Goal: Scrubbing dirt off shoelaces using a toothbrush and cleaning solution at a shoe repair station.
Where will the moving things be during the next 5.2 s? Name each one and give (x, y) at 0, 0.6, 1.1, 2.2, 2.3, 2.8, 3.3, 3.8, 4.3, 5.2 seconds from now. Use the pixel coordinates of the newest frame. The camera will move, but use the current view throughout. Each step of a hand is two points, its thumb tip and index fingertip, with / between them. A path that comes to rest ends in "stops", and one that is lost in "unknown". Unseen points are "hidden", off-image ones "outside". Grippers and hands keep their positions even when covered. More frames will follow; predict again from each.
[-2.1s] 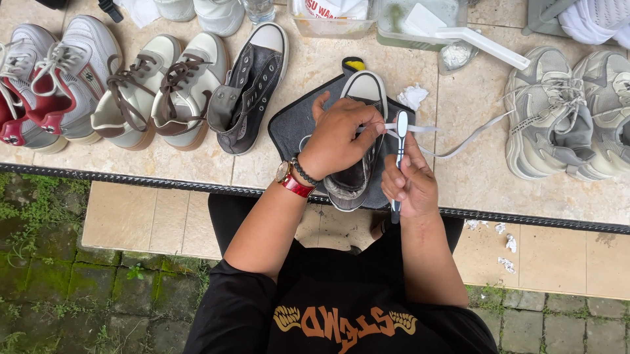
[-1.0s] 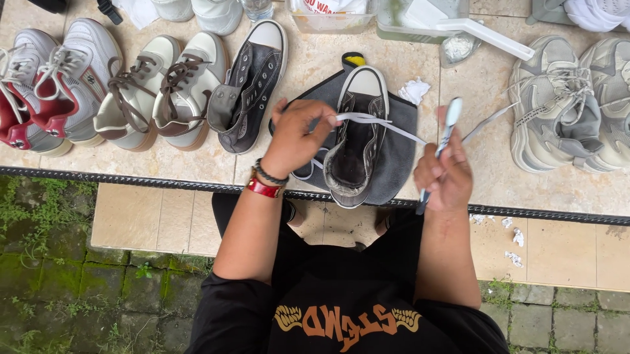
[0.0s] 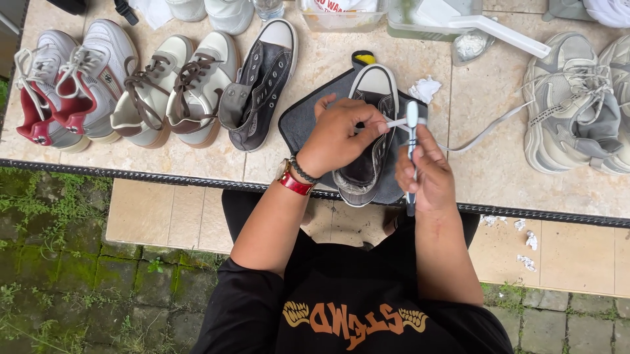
white and dark blue toothbrush: (412, 154) (440, 144) (430, 151) (422, 162) (425, 160) (411, 169) (403, 170) (412, 161) (428, 156) (406, 167)
white shoelace: (399, 123) (398, 118) (398, 119) (409, 133) (408, 130) (417, 131) (410, 129) (402, 130) (404, 125) (398, 133)
left hand: (383, 124)/(383, 129) (361, 122)/(360, 127) (364, 121)/(364, 89) (404, 135)/(410, 132) (398, 134)/(410, 131) (403, 136)/(399, 107) (393, 131)/(385, 108) (388, 134)/(381, 115) (377, 132)/(370, 117) (385, 135)/(389, 132)
right hand: (419, 151)/(413, 122) (449, 140)/(449, 111) (439, 147)/(436, 115) (432, 160)/(415, 120) (434, 158)/(425, 120) (420, 166)/(411, 126) (412, 167)/(405, 129) (418, 160)/(417, 129) (432, 156)/(433, 121) (412, 166)/(411, 129)

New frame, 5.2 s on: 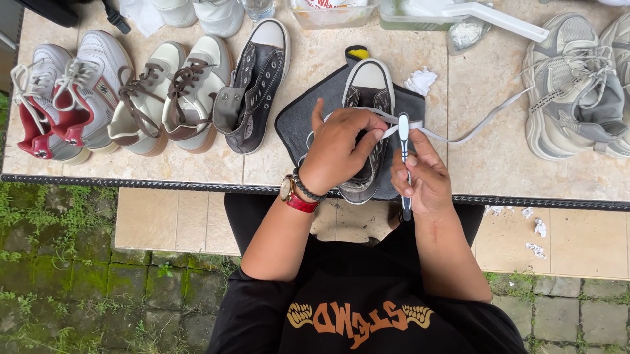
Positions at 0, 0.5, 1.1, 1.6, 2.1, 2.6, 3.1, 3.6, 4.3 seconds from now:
white and dark blue toothbrush: (405, 163) (401, 163) (393, 164) (401, 157) (420, 150) (404, 162) (391, 168) (447, 144) (408, 158)
left hand: (379, 132)/(383, 129) (377, 130)/(376, 136) (374, 126)/(377, 128) (369, 125)/(373, 126) (365, 122)/(368, 125) (369, 122)/(371, 128) (376, 128)/(377, 134) (351, 115)/(355, 124) (364, 122)/(368, 128)
right hand: (411, 161)/(408, 123) (405, 161)/(404, 126) (398, 161)/(393, 124) (406, 157)/(403, 121) (422, 152)/(424, 113) (409, 158)/(403, 120) (396, 165)/(389, 129) (452, 143)/(459, 112) (412, 159)/(406, 120)

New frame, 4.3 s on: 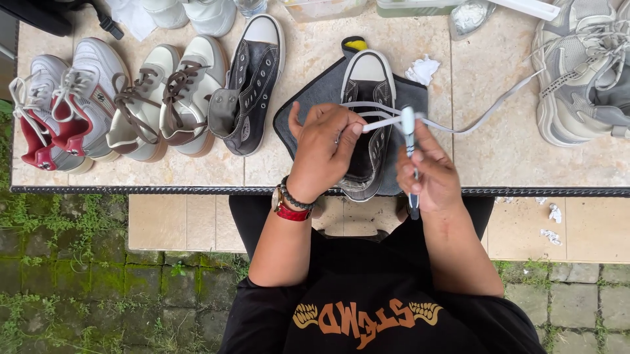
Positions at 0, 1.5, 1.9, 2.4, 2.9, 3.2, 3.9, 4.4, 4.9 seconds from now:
white and dark blue toothbrush: (411, 157) (401, 164) (389, 169) (404, 161) (397, 165) (413, 157) (436, 159) (420, 155) (418, 158)
left hand: (360, 125)/(366, 130) (368, 128)/(374, 104) (373, 133)/(377, 135) (361, 133)/(365, 140) (371, 130)/(374, 137) (360, 126)/(365, 131) (361, 126)/(366, 132) (365, 128)/(368, 135) (362, 131)/(366, 138)
right hand: (415, 158)/(407, 117) (407, 162)/(405, 121) (394, 169)/(388, 126) (409, 160)/(405, 120) (401, 163)/(397, 126) (416, 157)/(408, 112) (438, 158)/(424, 113) (424, 157)/(421, 115) (422, 158)/(419, 119)

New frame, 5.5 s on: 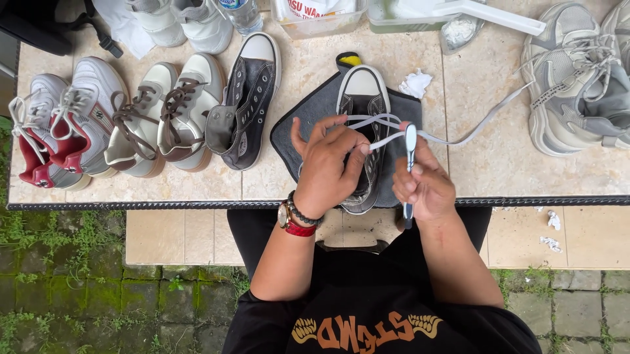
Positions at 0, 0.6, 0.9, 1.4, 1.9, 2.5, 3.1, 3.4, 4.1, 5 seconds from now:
white and dark blue toothbrush: (409, 172) (430, 158) (430, 162) (433, 169) (435, 174) (417, 167) (410, 173) (411, 172) (405, 177) (404, 178)
white shoelace: (390, 138) (385, 128) (387, 125) (401, 136) (404, 142) (398, 130) (395, 133) stops
left hand: (365, 146)/(366, 154) (336, 137)/(341, 146) (333, 135)/(337, 119) (378, 149)/(385, 140) (381, 143)/(385, 147) (374, 137)/(378, 145) stops
right hand: (413, 172)/(403, 128) (436, 156)/(437, 121) (436, 162)/(432, 117) (439, 172)/(424, 124) (442, 176)/(422, 128) (420, 167)/(418, 120) (415, 165)/(404, 124) (415, 163)/(408, 120) (409, 168)/(399, 126) (407, 169)/(395, 128)

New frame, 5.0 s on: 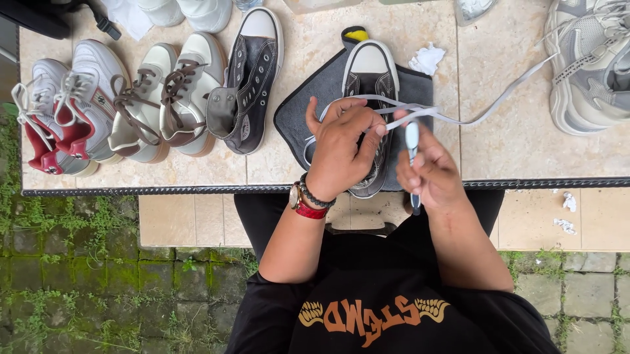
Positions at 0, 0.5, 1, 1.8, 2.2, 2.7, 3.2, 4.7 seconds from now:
white and dark blue toothbrush: (413, 165) (411, 167) (420, 158) (399, 172) (422, 160) (410, 169) (410, 164) (405, 169)
white shoelace: (402, 120) (400, 122) (394, 121) (402, 128) (385, 121) (396, 132) (395, 134) (401, 131)
left hand: (381, 124)/(383, 134) (379, 127)/(381, 136) (363, 130)/(365, 140) (374, 136)/(376, 144) (345, 127)/(347, 137) (383, 134)/(388, 132) (385, 134)/(384, 141) (384, 130)/(384, 137)
right hand: (416, 156)/(403, 111) (415, 157)/(402, 113) (425, 146)/(422, 105) (401, 163)/(382, 125) (427, 149)/(416, 108) (413, 158)/(397, 119) stops

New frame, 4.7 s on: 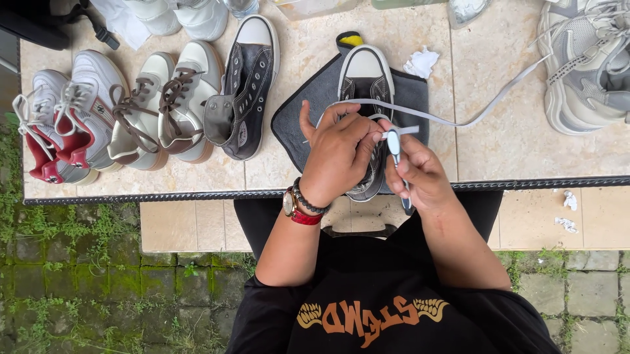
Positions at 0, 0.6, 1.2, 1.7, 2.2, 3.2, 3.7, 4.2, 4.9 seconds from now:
white and dark blue toothbrush: (399, 170) (413, 154) (425, 152) (408, 168) (411, 160) (401, 165) (407, 165) (401, 166) (414, 144)
white shoelace: (394, 132) (391, 124) (393, 121) (394, 137) (396, 131) (393, 130) (394, 127) (395, 132) (391, 118)
left hand: (377, 131)/(377, 138) (366, 130)/(368, 136) (353, 128)/(357, 130) (378, 141)/(379, 145) (377, 137)/(378, 146) (370, 137)/(372, 148) (374, 134)/(375, 143) (377, 138)/(377, 147) (362, 128)/(367, 141)
right hand: (402, 159)/(389, 121) (415, 144)/(404, 113) (429, 141)/(422, 107) (408, 159)/(398, 124) (413, 150)/(402, 118) (403, 157)/(388, 122) (410, 154)/(393, 116) (404, 160)/(389, 121) (418, 136)/(401, 103)

